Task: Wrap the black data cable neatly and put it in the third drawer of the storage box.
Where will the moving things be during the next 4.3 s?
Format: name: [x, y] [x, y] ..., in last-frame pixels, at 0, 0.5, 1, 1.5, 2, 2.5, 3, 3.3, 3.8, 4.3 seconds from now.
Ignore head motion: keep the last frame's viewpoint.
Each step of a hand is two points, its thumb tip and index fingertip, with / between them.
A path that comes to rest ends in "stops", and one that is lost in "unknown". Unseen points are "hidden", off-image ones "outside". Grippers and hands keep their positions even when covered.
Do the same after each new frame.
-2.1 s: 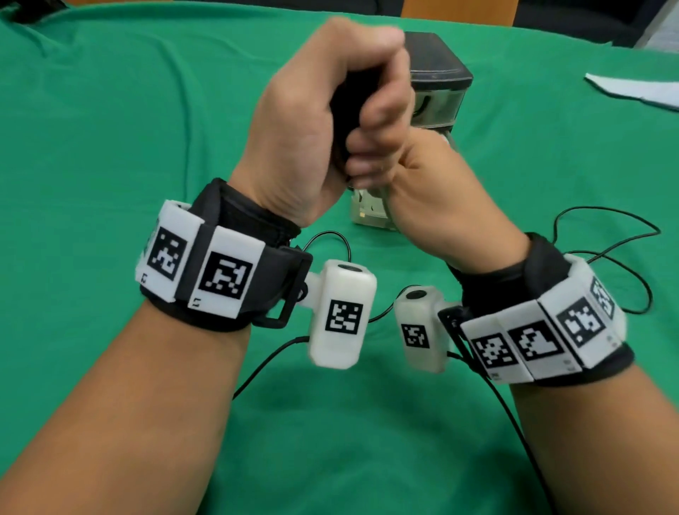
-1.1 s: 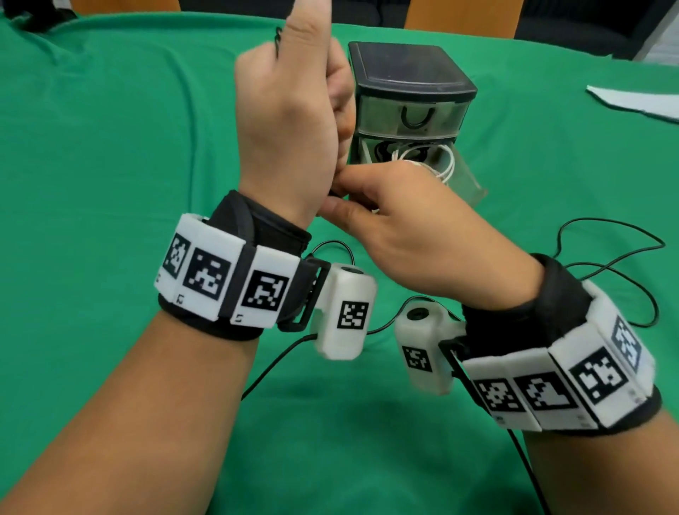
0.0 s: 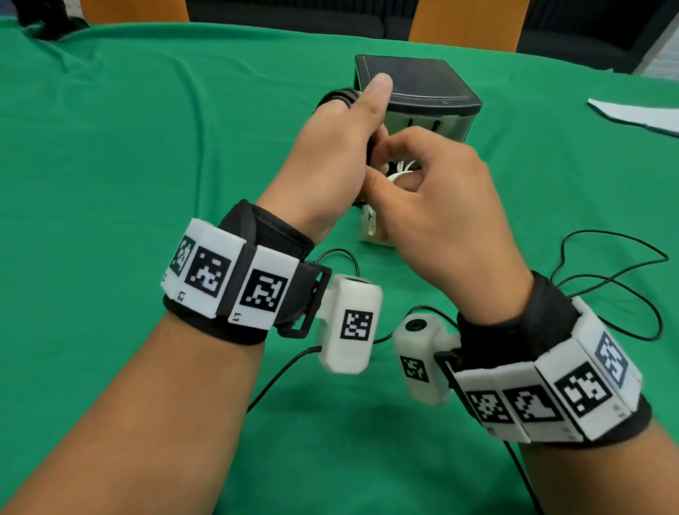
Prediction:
black data cable: [345, 101] [376, 133] [407, 121] [430, 119] [426, 133] [417, 200] [409, 186] [403, 183] [386, 172] [383, 164]
left hand: [394, 76]/[394, 144] [407, 73]/[410, 128] [436, 162]/[438, 132] [409, 191]/[433, 122] [406, 174]/[414, 161] [420, 202]/[398, 217] [415, 112]/[390, 179] [401, 106]/[382, 172] [388, 102]/[372, 165] [381, 86]/[374, 141]
right hand: [351, 163]/[365, 167] [371, 142]/[368, 143] [404, 140]/[388, 143] [405, 126]/[421, 178] [402, 152]/[425, 194] [425, 174]/[424, 170] [417, 137]/[421, 114] [421, 130]/[386, 144] [378, 182]/[399, 108] [380, 215]/[396, 125]

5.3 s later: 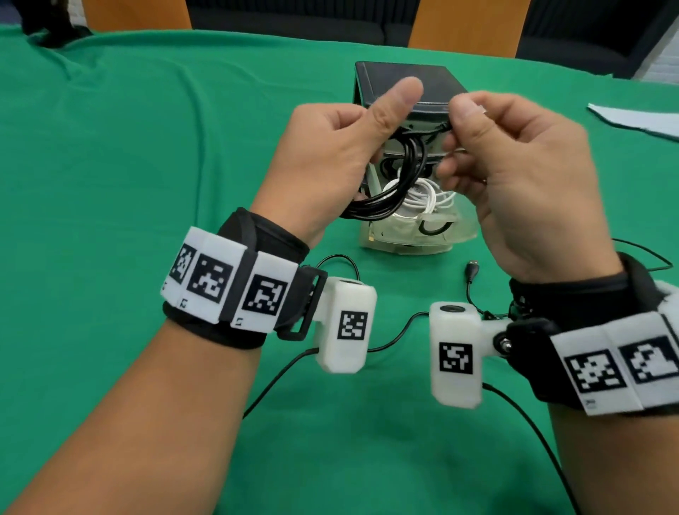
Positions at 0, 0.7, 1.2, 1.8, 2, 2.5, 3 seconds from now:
black data cable: [393, 176] [402, 152] [397, 167] [404, 162] [415, 155] [480, 164] [417, 180]
left hand: [407, 89]/[365, 155] [384, 73]/[377, 143] [405, 82]/[377, 154] [428, 124]/[398, 110] [417, 121]/[402, 94] [381, 154]/[394, 121] [352, 152]/[393, 97]
right hand: [455, 106]/[451, 108] [392, 156]/[389, 129] [379, 150]/[376, 183] [402, 171]/[412, 147] [420, 152]/[426, 136] [486, 157]/[487, 153] [424, 172]/[430, 125]

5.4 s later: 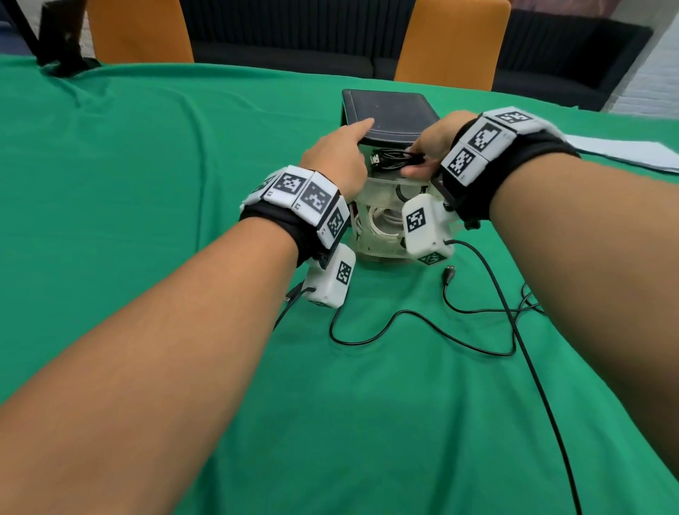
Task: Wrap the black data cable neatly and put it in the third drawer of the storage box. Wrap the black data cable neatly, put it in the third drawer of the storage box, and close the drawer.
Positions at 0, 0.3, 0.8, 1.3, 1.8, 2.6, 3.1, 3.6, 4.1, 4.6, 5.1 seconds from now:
black data cable: [480, 349] [480, 349] [480, 349] [480, 349] [480, 349] [480, 349] [436, 326] [424, 318] [408, 311] [405, 254] [426, 252]
translucent plastic drawer with black handle: [393, 187] [378, 187] [380, 190] hidden hidden [408, 179] stops
left hand: [352, 150]/[367, 110] [355, 151]/[372, 114] [351, 156]/[371, 117] [377, 154]/[373, 121] [377, 157]/[372, 117] [388, 160]/[372, 120] [363, 196]/[370, 202] [328, 263]/[319, 258] [354, 211]/[357, 220] [369, 137]/[373, 181] [400, 146]/[404, 172]

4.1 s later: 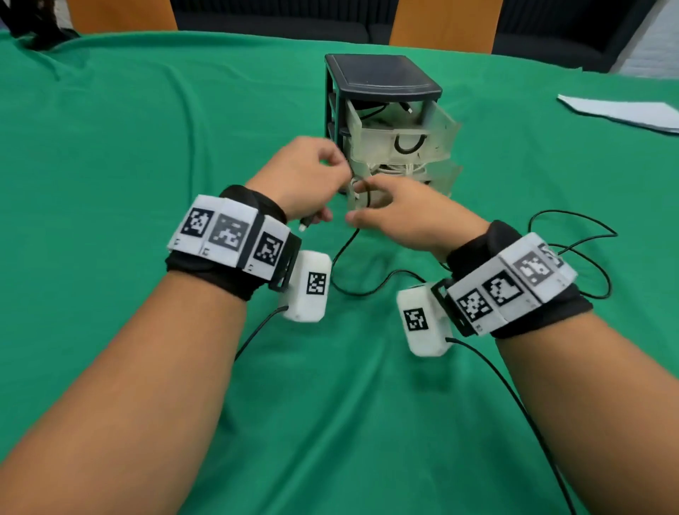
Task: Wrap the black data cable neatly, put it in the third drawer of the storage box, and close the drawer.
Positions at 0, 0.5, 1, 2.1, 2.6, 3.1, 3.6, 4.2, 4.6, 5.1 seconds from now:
black data cable: [401, 273] [399, 218] [421, 215] [405, 248] [447, 231] [409, 108] [355, 98] [320, 81] [304, 175] [358, 124]
left hand: [345, 173]/[349, 182] [357, 90]/[363, 136] [388, 96]/[393, 124] [301, 32]/[353, 30] [363, 66]/[369, 156] [379, 64]/[352, 147] [365, 43]/[323, 115] [316, 20]/[321, 68] [309, 60]/[318, 100] [357, 95]/[348, 162]
right hand: [343, 214]/[351, 192] [384, 105]/[370, 114] [379, 117]/[360, 123] [323, 166]/[327, 206] [344, 159]/[349, 187] [360, 107]/[384, 93] [368, 62]/[353, 92] [348, 150]/[336, 157] [320, 169]/[333, 202] [380, 90]/[367, 113]

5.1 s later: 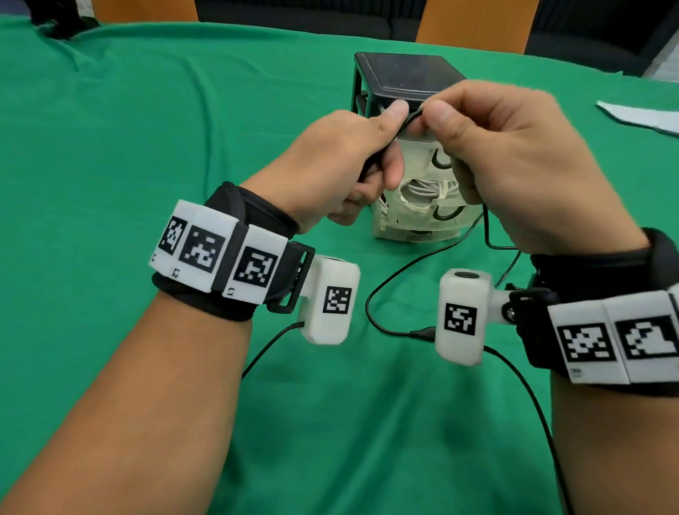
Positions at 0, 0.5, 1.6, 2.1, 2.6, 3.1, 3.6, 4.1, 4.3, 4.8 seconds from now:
black data cable: [395, 136] [388, 144] [438, 116] [393, 151] [344, 44] [440, 100] [397, 137] [342, 51] [349, 99] [394, 171]
left hand: [400, 107]/[386, 184] [435, 103]/[404, 178] [426, 95]/[367, 199] [462, 83]/[406, 149] [412, 37]/[387, 66] [420, 87]/[394, 205] [444, 76]/[409, 180] [381, 39]/[388, 94] [399, 79]/[378, 169] [436, 84]/[373, 207]
right hand: [431, 104]/[414, 130] [402, 137]/[411, 176] [465, 96]/[458, 96] [411, 134]/[419, 187] [370, 173]/[364, 218] [450, 95]/[436, 114] [405, 134]/[411, 163] [355, 185]/[356, 220] [362, 191]/[356, 220] [397, 122]/[409, 115]

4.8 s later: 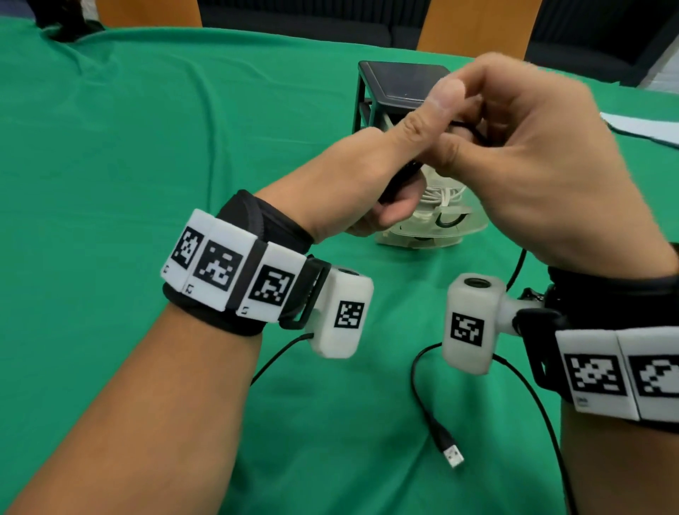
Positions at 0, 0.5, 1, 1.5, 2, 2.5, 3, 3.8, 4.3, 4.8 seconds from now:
black data cable: [401, 181] [389, 135] [341, 93] [408, 186] [397, 122] [350, 67] [436, 159] [397, 148] [421, 157] [417, 187]
left hand: [444, 97]/[379, 215] [453, 55]/[405, 158] [357, 7]/[368, 66] [434, 114]/[386, 224] [429, 55]/[413, 178] outside/[388, 44] [423, 100]/[391, 199] [438, 68]/[398, 177] [430, 148]/[448, 138] [422, 149]/[421, 166]
right hand: [406, 134]/[416, 126] [396, 139]/[397, 160] [357, 191]/[351, 219] [432, 138]/[434, 141] [415, 118]/[407, 156] [372, 221]/[348, 220] [392, 174]/[393, 171] [378, 149]/[388, 128] [419, 110]/[429, 105] [422, 117]/[434, 110]

